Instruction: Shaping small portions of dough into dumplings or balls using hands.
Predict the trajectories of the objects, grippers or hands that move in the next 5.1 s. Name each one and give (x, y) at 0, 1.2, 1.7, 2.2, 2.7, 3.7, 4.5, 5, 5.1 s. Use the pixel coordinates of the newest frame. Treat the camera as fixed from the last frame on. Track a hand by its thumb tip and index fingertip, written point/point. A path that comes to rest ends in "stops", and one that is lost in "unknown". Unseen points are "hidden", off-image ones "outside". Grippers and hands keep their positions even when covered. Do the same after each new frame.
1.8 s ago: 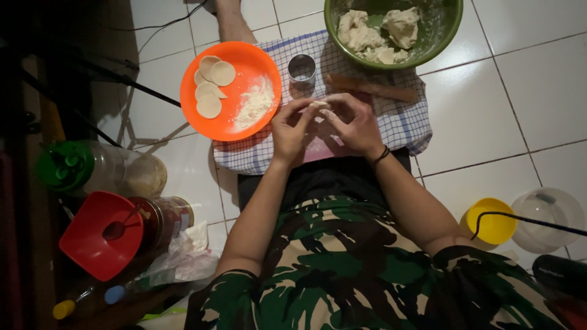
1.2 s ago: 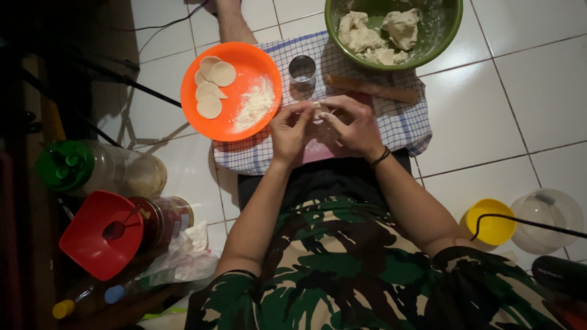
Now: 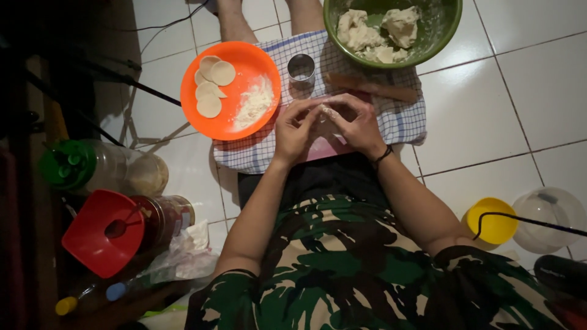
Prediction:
right hand: (323, 111)/(323, 103) (324, 112)/(323, 105) (324, 112)/(324, 105) (322, 113)/(320, 101) (322, 121)/(319, 106) (322, 119)/(325, 105) (315, 125)/(319, 102) (316, 123)/(318, 89) (317, 125)/(317, 91)

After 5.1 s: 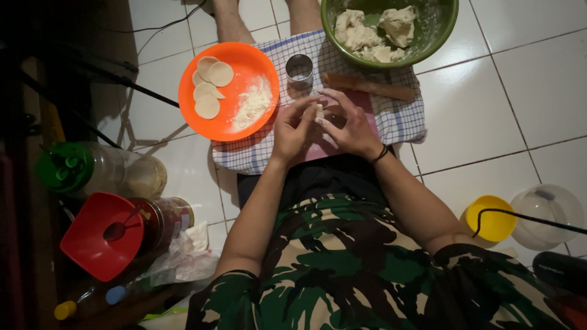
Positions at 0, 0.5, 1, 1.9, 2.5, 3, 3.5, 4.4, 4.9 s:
small white dough dumpling: (319, 111) (317, 114) (307, 109) (318, 99) (318, 104) (316, 109) (319, 108) (314, 103) (313, 105)
left hand: (313, 105)/(314, 94) (313, 108)/(313, 103) (319, 107)/(310, 91) (309, 103)/(305, 94) (309, 106)/(306, 98) (318, 111)/(312, 103) (321, 115)/(315, 101) (312, 108)/(310, 104) (312, 106)/(313, 104)
right hand: (316, 124)/(316, 90) (314, 128)/(313, 91) (320, 122)/(318, 85) (322, 110)/(321, 96) (320, 117)/(318, 103) (320, 119)/(314, 108) (320, 115)/(316, 112) (321, 112)/(319, 102) (314, 118)/(312, 88)

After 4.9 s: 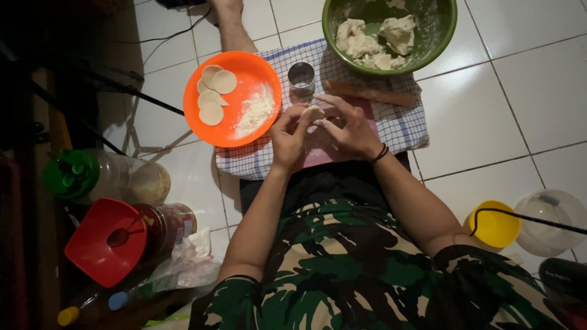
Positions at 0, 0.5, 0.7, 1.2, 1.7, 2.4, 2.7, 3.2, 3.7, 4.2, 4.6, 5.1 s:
left hand: (314, 113)/(314, 111) (309, 113)/(307, 105) (316, 113)/(314, 104) (318, 116)/(320, 111) (320, 117)/(311, 97) (307, 115)/(308, 98) (320, 119)/(313, 99) (319, 119)/(313, 100) (317, 116)/(318, 108) (319, 118)/(321, 109) (321, 123)/(306, 97) (319, 118)/(313, 111)
right hand: (316, 125)/(313, 96) (312, 130)/(309, 103) (315, 131)/(314, 96) (323, 130)/(316, 97) (318, 127)/(319, 87) (321, 120)/(328, 83) (322, 125)/(322, 90) (322, 130)/(315, 94) (322, 128)/(316, 93) (323, 129)/(314, 94) (323, 125)/(318, 87) (320, 126)/(317, 92)

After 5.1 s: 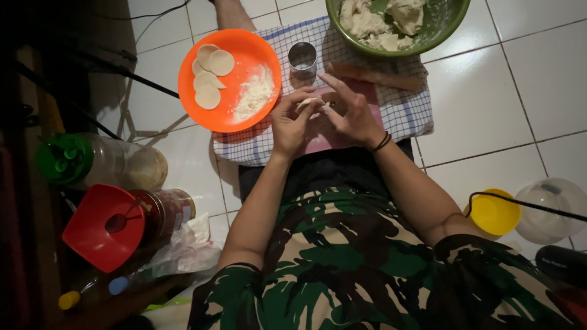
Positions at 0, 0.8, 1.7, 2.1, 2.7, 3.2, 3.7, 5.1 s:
small white dough dumpling: (311, 104) (317, 99) (319, 98) (320, 97) (324, 100) (320, 100) (323, 98) (315, 101)
left hand: (322, 101)/(315, 94) (311, 97)/(310, 86) (315, 99)/(315, 81) (312, 97)/(314, 82) (320, 101)/(323, 88) (313, 96)/(314, 85) (314, 96)/(317, 86) (323, 101)/(324, 89)
right hand: (322, 110)/(319, 74) (324, 104)/(330, 63) (326, 101)/(328, 64) (320, 108)/(326, 65) (319, 112)/(318, 74) stops

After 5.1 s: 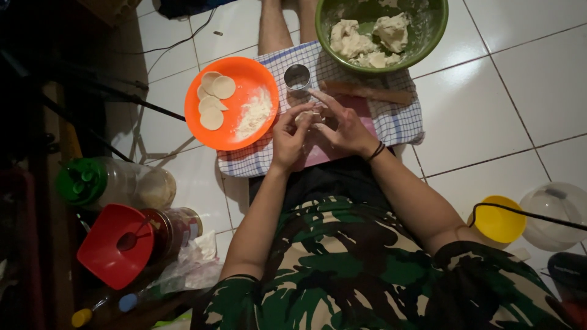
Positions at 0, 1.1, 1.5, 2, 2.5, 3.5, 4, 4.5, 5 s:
right hand: (315, 130)/(309, 91) (314, 134)/(307, 95) (315, 123)/(321, 81) (313, 131)/(310, 89) stops

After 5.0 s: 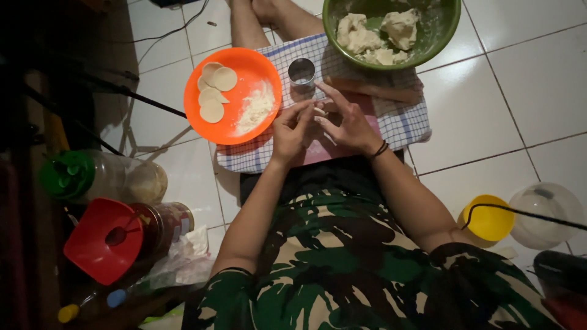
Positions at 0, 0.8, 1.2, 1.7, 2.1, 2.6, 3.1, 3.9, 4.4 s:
left hand: (309, 106)/(311, 98) (310, 107)/(312, 99) (310, 106)/(314, 96) (313, 110)/(317, 104) (310, 112)/(317, 104) (320, 116)/(321, 103) (308, 111)/(314, 97) (311, 113)/(310, 96) (311, 108)/(311, 103)
right hand: (316, 124)/(313, 83) (315, 125)/(310, 84) (315, 124)/(311, 86) (313, 126)/(313, 82) (311, 136)/(307, 88) (318, 130)/(316, 81) (316, 125)/(321, 81) (326, 111)/(326, 75) (319, 111)/(316, 99)

